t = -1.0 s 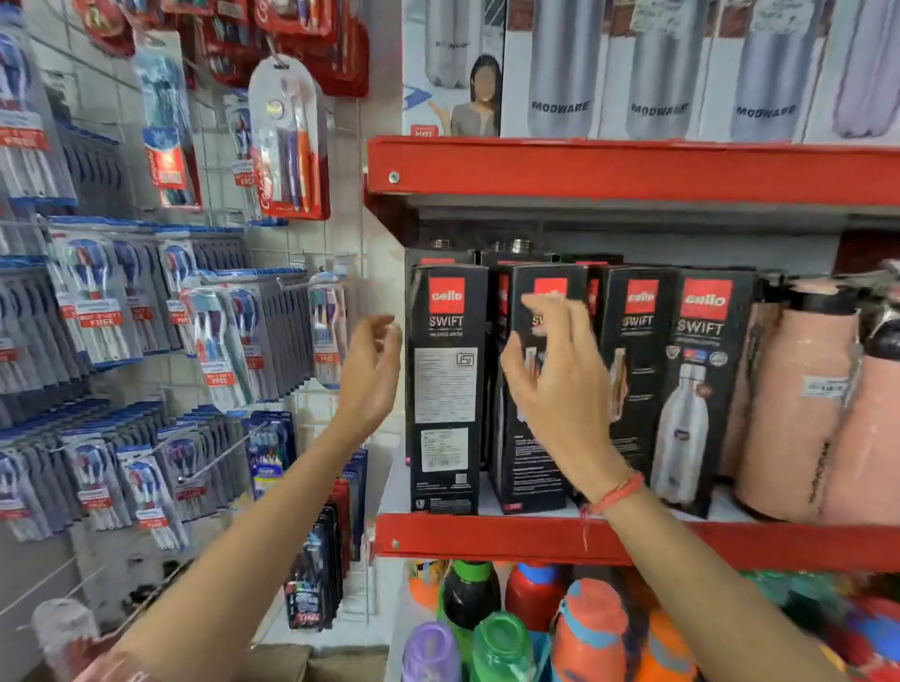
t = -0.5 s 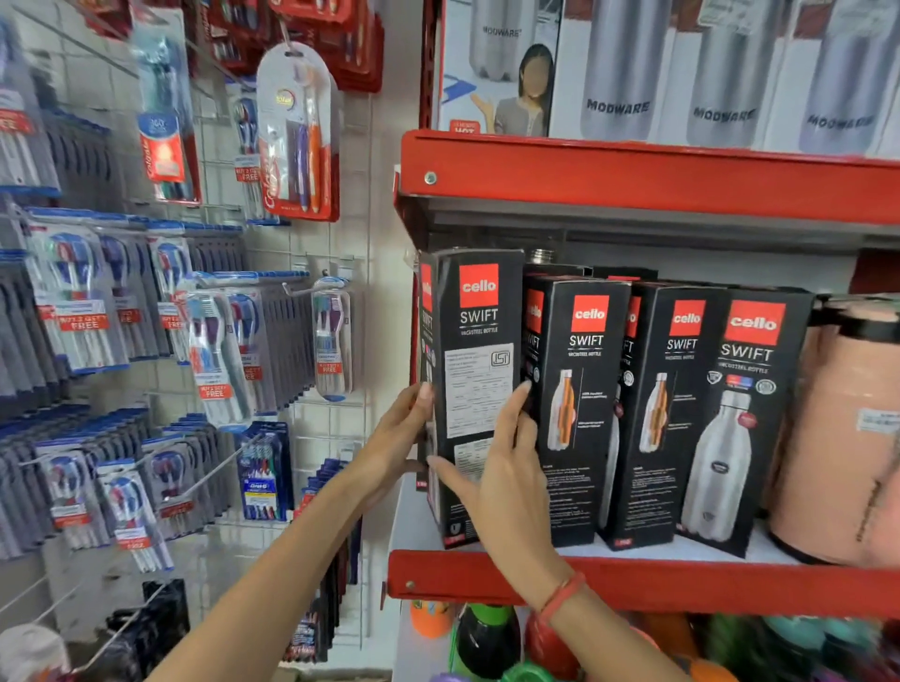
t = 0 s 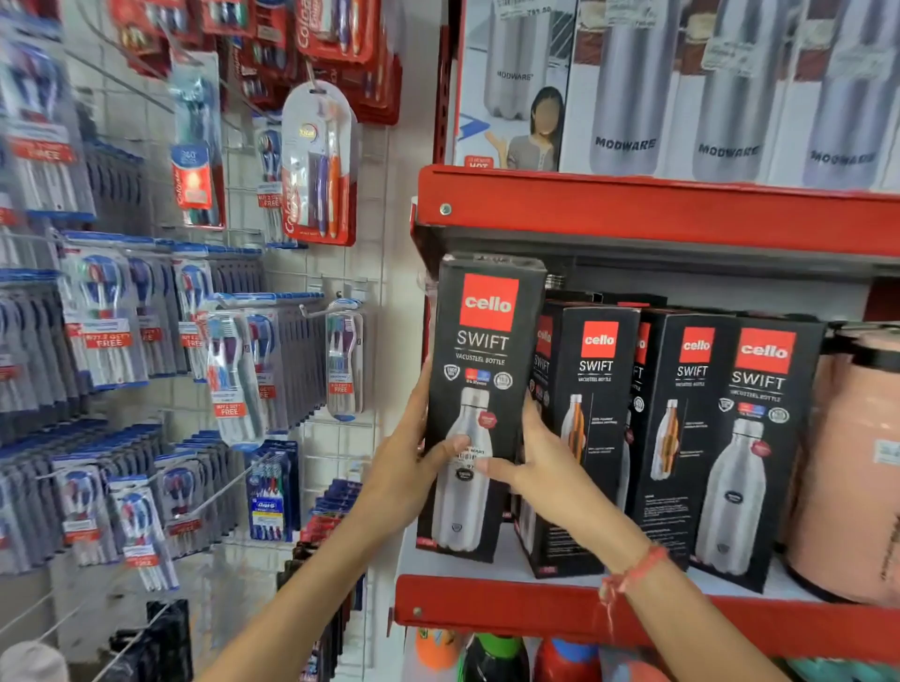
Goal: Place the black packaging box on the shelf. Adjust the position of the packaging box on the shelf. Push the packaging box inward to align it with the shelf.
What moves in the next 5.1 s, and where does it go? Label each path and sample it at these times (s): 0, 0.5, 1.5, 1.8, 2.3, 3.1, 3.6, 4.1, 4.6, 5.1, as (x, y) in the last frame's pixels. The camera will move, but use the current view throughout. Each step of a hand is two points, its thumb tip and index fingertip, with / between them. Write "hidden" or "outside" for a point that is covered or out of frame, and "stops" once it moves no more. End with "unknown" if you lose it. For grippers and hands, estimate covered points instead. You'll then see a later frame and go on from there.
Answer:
black Cello Swift bottle box: (475, 408) (472, 433) stops
black Cello Swift bottle box: (581, 436) (581, 436) (600, 440) (585, 429) (566, 436) stops
black Cello Swift bottle box: (676, 439) (676, 439) (676, 439) (676, 439) (676, 439) (696, 426) (681, 412) (660, 442) stops
left hand: (467, 436)/(437, 357) (467, 452)/(434, 382) (594, 471)/(573, 399) (593, 459)/(551, 366) (558, 452)/(517, 380) (697, 460)/(640, 359) (679, 430)/(660, 336) (643, 453)/(622, 376) (496, 454)/(512, 444) (390, 490)/(406, 485)
right hand: (470, 459)/(509, 371) (488, 459)/(514, 396) (637, 471)/(694, 359) (612, 445)/(643, 347) (600, 437)/(618, 370) (715, 442)/(797, 343) (718, 416)/(742, 333) (689, 442)/(721, 367) (587, 457)/(580, 408) (520, 488)/(507, 490)

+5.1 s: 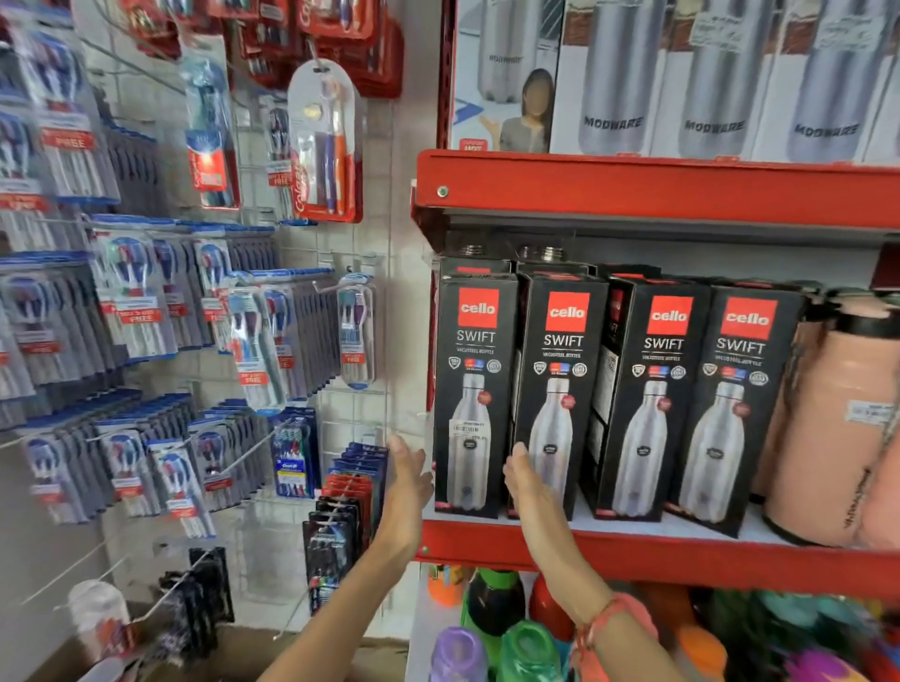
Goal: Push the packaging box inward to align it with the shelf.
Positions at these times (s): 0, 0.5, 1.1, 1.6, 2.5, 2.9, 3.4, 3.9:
black Cello Swift bottle box: (647, 401) (647, 401) (647, 401) (647, 401) (647, 399) (639, 407) (639, 408) (627, 407)
left hand: (398, 444)/(414, 442) (411, 455)/(431, 458) (517, 467)/(517, 455) (522, 470)/(516, 475) (641, 453)/(599, 463) (644, 467)/(646, 496) (656, 481)/(649, 529) (700, 445)/(676, 460)
right hand: (513, 442)/(504, 446) (502, 464)/(507, 494) (594, 457)/(588, 450) (590, 467)/(568, 487) (684, 468)/(671, 463) (689, 477)/(661, 511) (705, 495)/(674, 511) (782, 486)/(766, 475)

